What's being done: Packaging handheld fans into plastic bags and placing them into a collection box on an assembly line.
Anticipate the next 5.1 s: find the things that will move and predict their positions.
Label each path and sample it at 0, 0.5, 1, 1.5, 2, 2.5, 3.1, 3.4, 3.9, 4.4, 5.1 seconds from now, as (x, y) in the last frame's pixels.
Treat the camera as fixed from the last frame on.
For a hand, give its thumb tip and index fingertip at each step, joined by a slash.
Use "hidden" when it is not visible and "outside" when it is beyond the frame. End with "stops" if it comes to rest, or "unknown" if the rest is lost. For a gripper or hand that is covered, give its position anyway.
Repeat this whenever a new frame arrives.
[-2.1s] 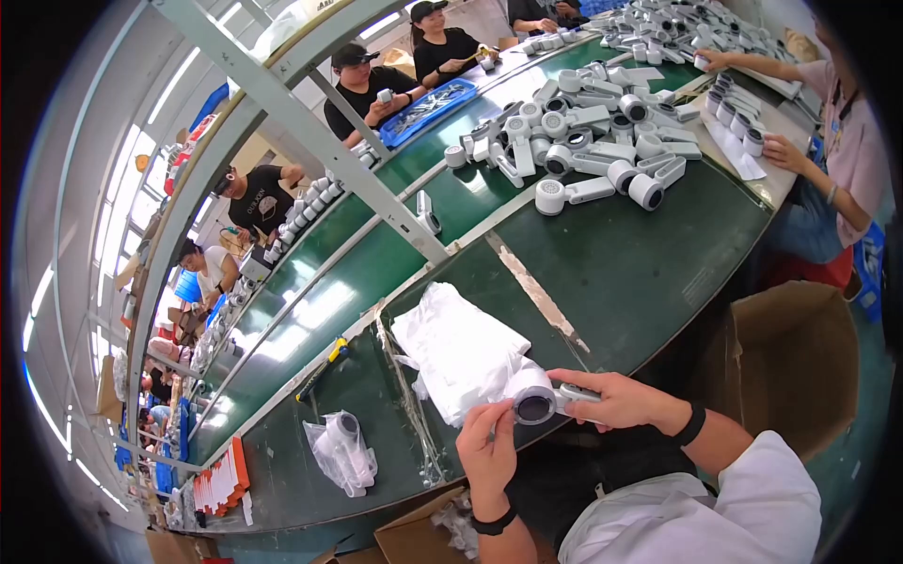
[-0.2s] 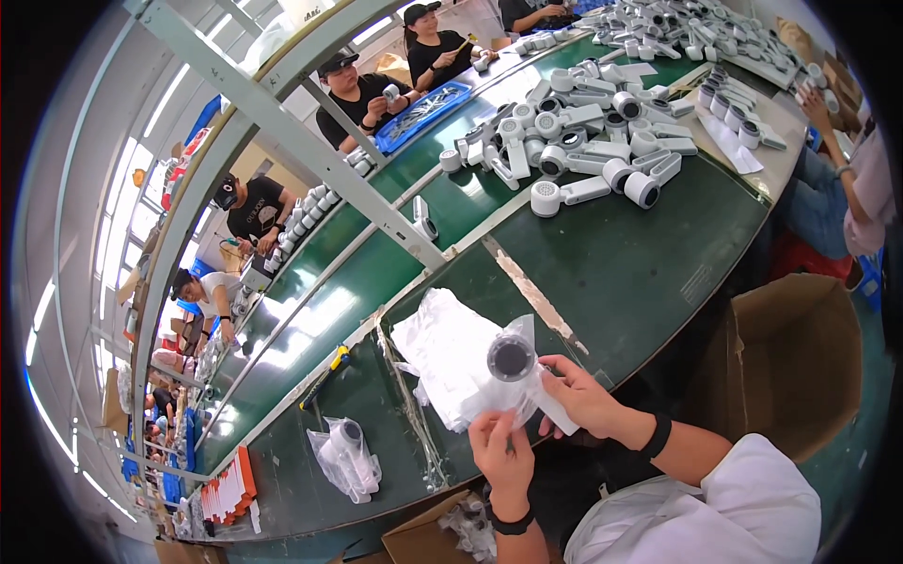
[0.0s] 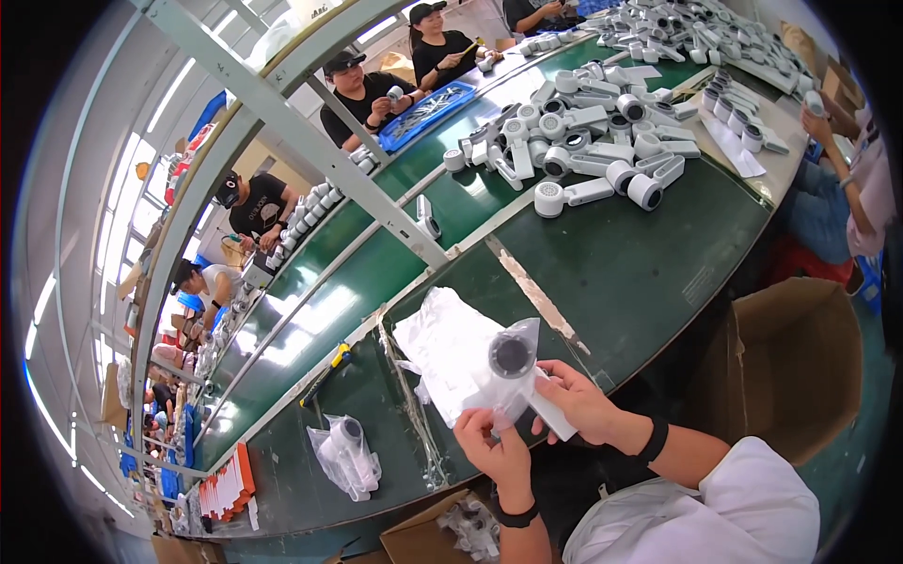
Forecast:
white handheld fan: (528, 375) (516, 381) (505, 398) (514, 388) (483, 394) (464, 400) (511, 374) (465, 437) (359, 443) (369, 435) (371, 431)
white handheld fan: (655, 183) (655, 183) (655, 183) (655, 183) (655, 183) (655, 183) (655, 183) (655, 183) (655, 183) (655, 183) (646, 200)
clear plastic bag: (509, 369) (505, 381) (505, 390) (517, 391) (496, 398) (477, 399) (508, 379) (460, 432) (367, 444) (371, 439) (375, 436)
left hand: (503, 412)/(491, 410) (535, 433)/(512, 421) (509, 412)/(505, 407) (545, 440)/(505, 412) (497, 421)/(479, 411) (475, 436)/(476, 435) (492, 459)/(494, 458) (485, 441)/(482, 421) (378, 457)/(359, 462) (382, 454)/(356, 455) (518, 411)/(509, 409)
right hand: (537, 380)/(528, 371) (532, 397)/(528, 361) (528, 415)/(529, 369) (527, 406)/(517, 376) (526, 397)/(521, 377) (540, 419)/(532, 391) (522, 410)/(515, 402) (504, 441)/(498, 433) (533, 419)/(533, 413) (620, 255)/(622, 236) (664, 209)/(663, 194)

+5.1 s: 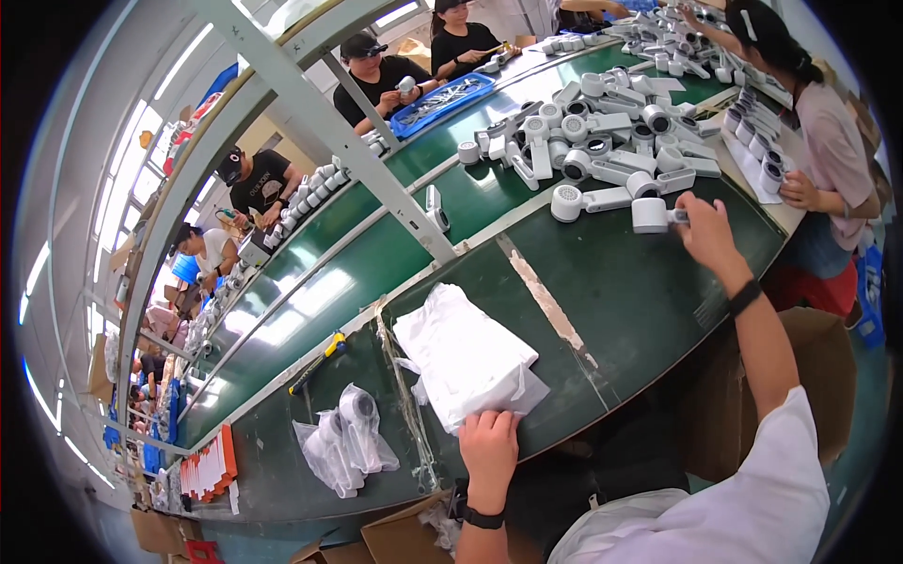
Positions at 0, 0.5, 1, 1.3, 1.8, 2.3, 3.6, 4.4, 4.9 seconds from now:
white handheld fan: (663, 216) (570, 375) (551, 395) (527, 440) (517, 412) (514, 392) (467, 422) (305, 492) (318, 458)
clear plastic bag: (508, 396) (503, 393) (501, 399) (502, 395) (502, 397) (499, 391) (476, 415) (304, 490) (316, 459)
left hand: (515, 419)/(506, 416) (494, 408)/(489, 401) (485, 404)/(485, 398) (481, 402)/(480, 396) (473, 411)/(475, 405) (505, 423)/(506, 417) (493, 447)/(494, 425) (322, 505)/(312, 507) (327, 482)/(313, 481)
right hand: (680, 227)/(680, 211) (568, 398)/(574, 372) (537, 432)/(544, 406) (543, 460)/(535, 422) (536, 430)/(533, 359) (525, 411)/(528, 359) (541, 415)/(530, 405) (541, 420)/(538, 414) (541, 422)/(540, 414)

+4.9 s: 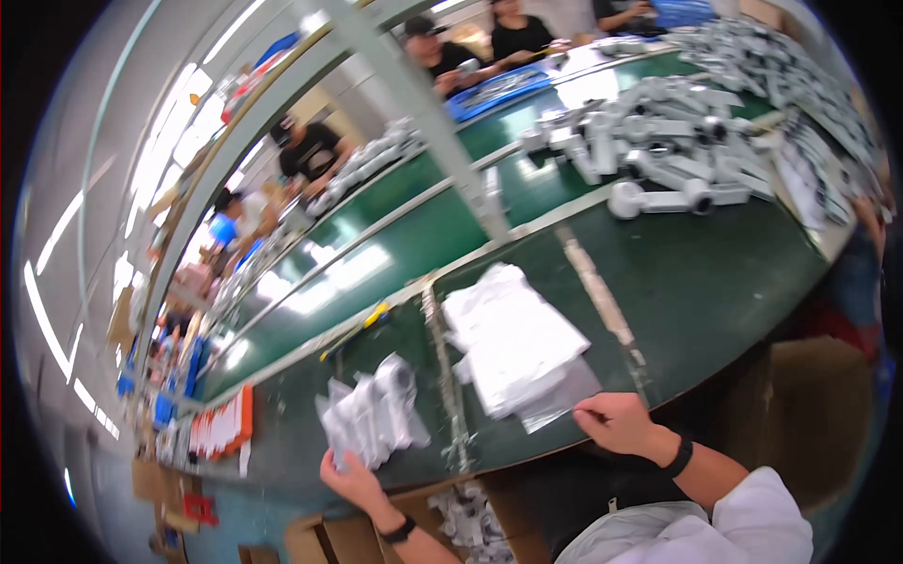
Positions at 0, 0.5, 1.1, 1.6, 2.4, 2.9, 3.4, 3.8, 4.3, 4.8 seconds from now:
white handheld fan: (645, 200) (648, 199) (635, 211) (633, 341) (585, 346) (605, 400) (572, 414) (567, 432) (565, 405) (567, 390)
left hand: (349, 452)/(333, 450) (546, 414)/(539, 405) (540, 409)/(536, 404) (560, 415)/(554, 407) (523, 393)/(525, 388) (535, 387)/(537, 381) (519, 397)/(521, 389) (518, 394)/(521, 385) (513, 398)/(513, 394) (541, 410)/(540, 408)
right hand: (583, 413)/(583, 406) (659, 224)/(667, 198) (649, 234)/(656, 217) (626, 380)/(619, 360) (565, 389)/(577, 367) (608, 430)/(605, 388) (590, 425)/(567, 381) (585, 439)/(558, 387) (580, 419)/(569, 371) (577, 410)/(578, 364)

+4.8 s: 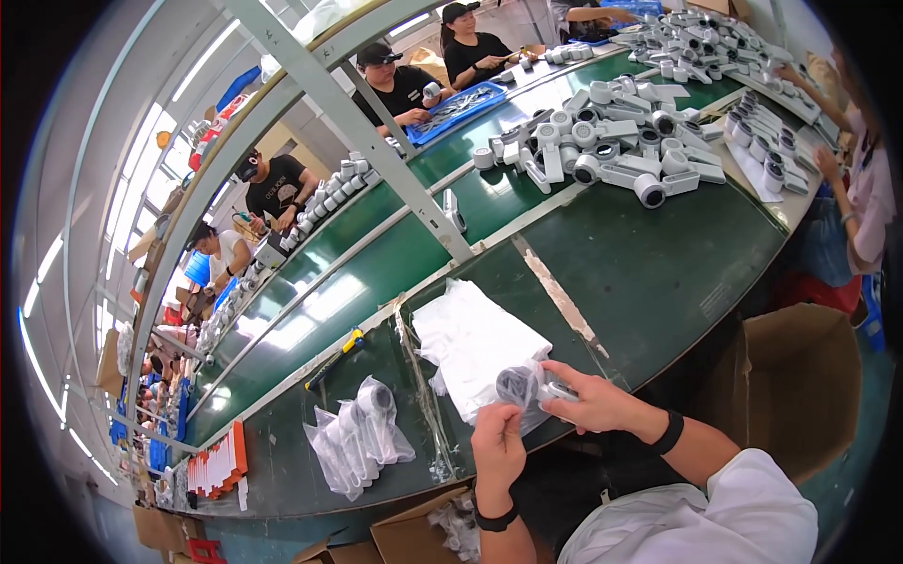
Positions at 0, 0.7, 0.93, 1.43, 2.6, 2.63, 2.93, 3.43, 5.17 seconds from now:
white handheld fan: (533, 388) (534, 381) (521, 392) (336, 466) (321, 464) stops
white handheld fan: (665, 186) (665, 186) (665, 186) (665, 186) (665, 186) (665, 186) (663, 190) (630, 213) (559, 405)
clear plastic bag: (522, 392) (539, 387) (520, 392) (345, 466) (319, 465) stops
clear plastic bag: hidden hidden hidden (537, 397) (529, 393) (532, 392) (514, 398) (519, 399) (534, 405)
left hand: (515, 410)/(513, 409) (534, 423)/(522, 405) (551, 426)/(539, 401) (376, 496)/(363, 490) (529, 428)/(518, 415) (532, 425)/(521, 412) (525, 428)/(523, 421) (500, 413)/(500, 411) (509, 393)/(509, 388)
right hand: (548, 407)/(547, 365) (546, 384)/(539, 363) (537, 411)/(535, 378) (536, 433)/(533, 424) (664, 221)/(670, 203) (670, 213)/(678, 191) (686, 201)/(675, 173) (654, 248)/(658, 232) (580, 432)/(560, 400)

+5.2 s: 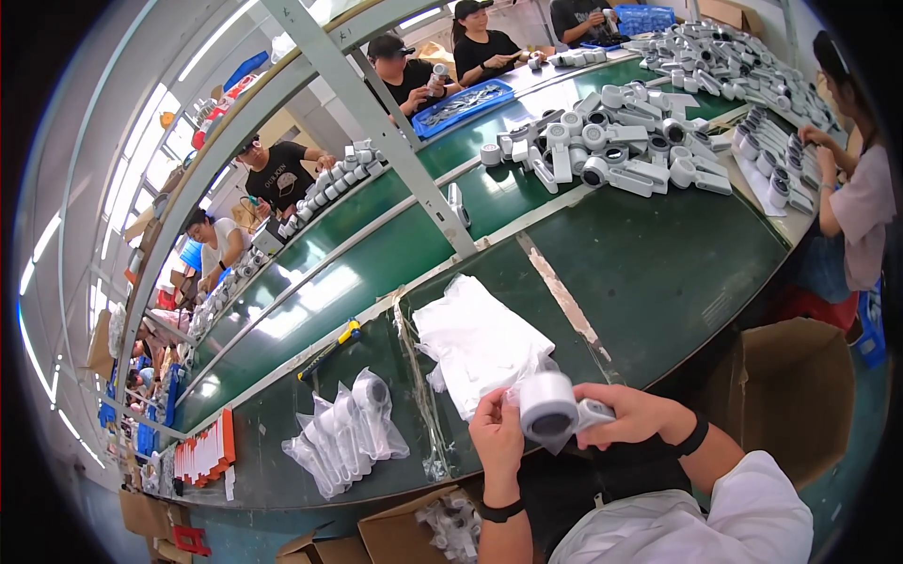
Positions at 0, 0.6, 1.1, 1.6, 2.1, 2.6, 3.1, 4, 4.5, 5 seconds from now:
white handheld fan: (562, 407) (554, 407) (548, 397) (538, 394) (532, 392) (524, 393) (542, 365) (496, 389) (404, 430) (288, 503)
clear plastic bag: (533, 406) (531, 415) (534, 416) (534, 413) (529, 390) (526, 390) (539, 379) (498, 391) (407, 432) (285, 501)
left hand: (509, 394)/(509, 388) (507, 401)/(507, 391) (505, 401)/(505, 393) (500, 408)/(499, 404) (552, 426)/(548, 425) (540, 416)/(539, 407) (537, 421)/(535, 411) (521, 433)/(507, 405) (441, 460)/(426, 442) (316, 515)/(299, 516)
right hand: (581, 435)/(561, 402) (583, 424)/(553, 380) (576, 416)/(552, 374) (558, 413)/(553, 368) (549, 412)/(547, 369) (548, 418)/(548, 358) (554, 374)/(549, 365) (524, 398)/(524, 381) (544, 410)/(543, 405) (559, 411)/(559, 385)

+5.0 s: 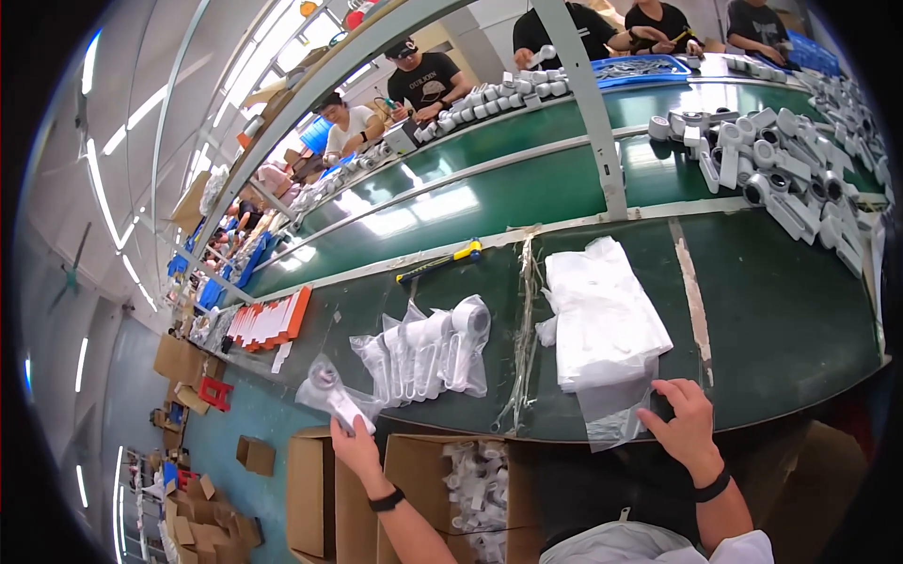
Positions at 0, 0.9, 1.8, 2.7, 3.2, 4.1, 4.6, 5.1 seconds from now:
white handheld fan: (336, 396) (362, 360) hidden hidden hidden hidden hidden hidden
clear plastic bag: (334, 393) (358, 359) hidden hidden hidden hidden hidden hidden
bunch of bagged white fans: hidden hidden (391, 343) (346, 498) (451, 530) (456, 513) hidden hidden
left hand: (359, 417)/(340, 412) (415, 374)/(388, 363) (417, 362)/(393, 359) (376, 509)/(355, 517) (460, 530)/(461, 543) (454, 519)/(451, 523) (396, 507)/(393, 503) (603, 449)/(600, 428)
right hand: (645, 412)/(658, 387) (652, 408)/(659, 394) (665, 415)/(669, 412) (439, 440)/(430, 424) (421, 422)/(408, 409) (408, 429)/(402, 412) (399, 456)/(401, 439) (674, 398)/(683, 386)

